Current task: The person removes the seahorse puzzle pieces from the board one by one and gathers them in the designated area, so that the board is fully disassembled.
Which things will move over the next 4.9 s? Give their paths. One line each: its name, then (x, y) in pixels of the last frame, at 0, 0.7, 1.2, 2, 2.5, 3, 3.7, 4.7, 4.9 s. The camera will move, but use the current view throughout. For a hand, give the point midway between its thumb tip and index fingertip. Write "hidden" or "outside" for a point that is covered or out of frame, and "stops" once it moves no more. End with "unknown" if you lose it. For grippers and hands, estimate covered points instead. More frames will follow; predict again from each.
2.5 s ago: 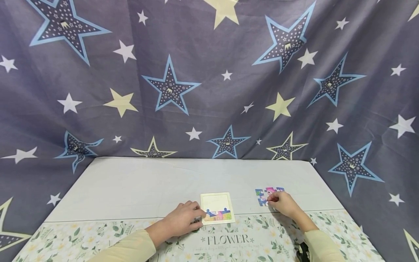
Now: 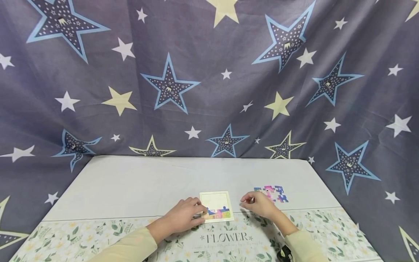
yellow-green and blue puzzle piece: (226, 213) (226, 213) (225, 212) (225, 212) (226, 212) (226, 211) (227, 211) (239, 209) (243, 208)
left hand: (203, 215) (211, 213) stops
right hand: (237, 203) (227, 209) (223, 210) (222, 211) (223, 212) (223, 212) (224, 212) (237, 209) (241, 208)

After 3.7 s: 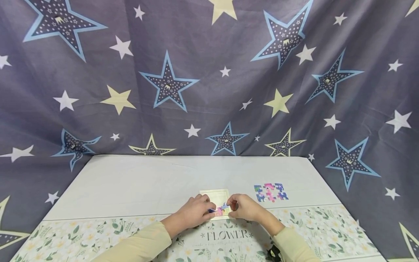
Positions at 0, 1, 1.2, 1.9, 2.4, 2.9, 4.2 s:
yellow-green and blue puzzle piece: (227, 209) (238, 207) (243, 206) (254, 207) (264, 209) (273, 209) (288, 207)
right hand: (224, 210) (237, 207) (241, 206) (252, 207) (262, 209) (269, 210) (285, 207)

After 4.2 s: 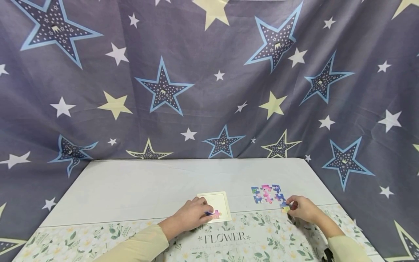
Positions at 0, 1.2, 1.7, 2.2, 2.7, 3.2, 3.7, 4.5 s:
right hand: (282, 208) (281, 208) (281, 207) (281, 207) (280, 206) (270, 201) (255, 199) (230, 203)

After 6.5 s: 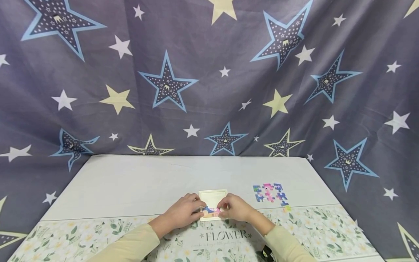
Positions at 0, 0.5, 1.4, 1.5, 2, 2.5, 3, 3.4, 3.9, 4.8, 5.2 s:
pink and blue puzzle piece: (216, 213) (216, 213) (217, 212) (217, 212) (217, 212) (217, 211) (218, 211) (219, 211) (222, 210) (234, 209) (238, 209)
right hand: (214, 210) (214, 211) (214, 211) (214, 211) (215, 211) (215, 211) (216, 211) (217, 210) (220, 210) (231, 208) (236, 208)

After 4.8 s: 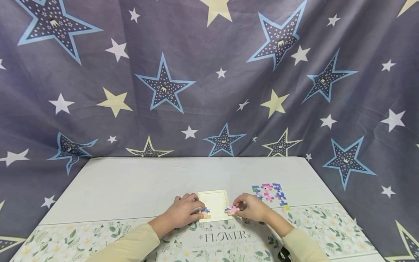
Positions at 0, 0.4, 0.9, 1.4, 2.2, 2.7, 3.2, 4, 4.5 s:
pink and blue puzzle piece: (232, 210) (237, 209) (242, 209) (248, 209) (254, 209) (259, 208) (261, 208) (268, 208) (271, 207)
right hand: (230, 209) (235, 208) (239, 207) (245, 208) (252, 207) (256, 208) (259, 207) (264, 207) (267, 207)

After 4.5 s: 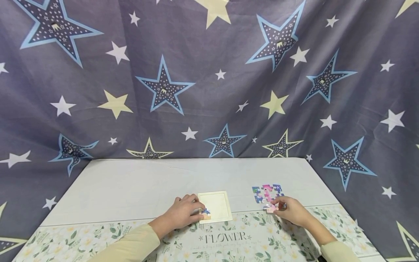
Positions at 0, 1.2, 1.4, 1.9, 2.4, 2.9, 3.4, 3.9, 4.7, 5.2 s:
right hand: (267, 208) (270, 208) (269, 208) (270, 207) (270, 208) (270, 208) (270, 208) (270, 208) (257, 203) (242, 203)

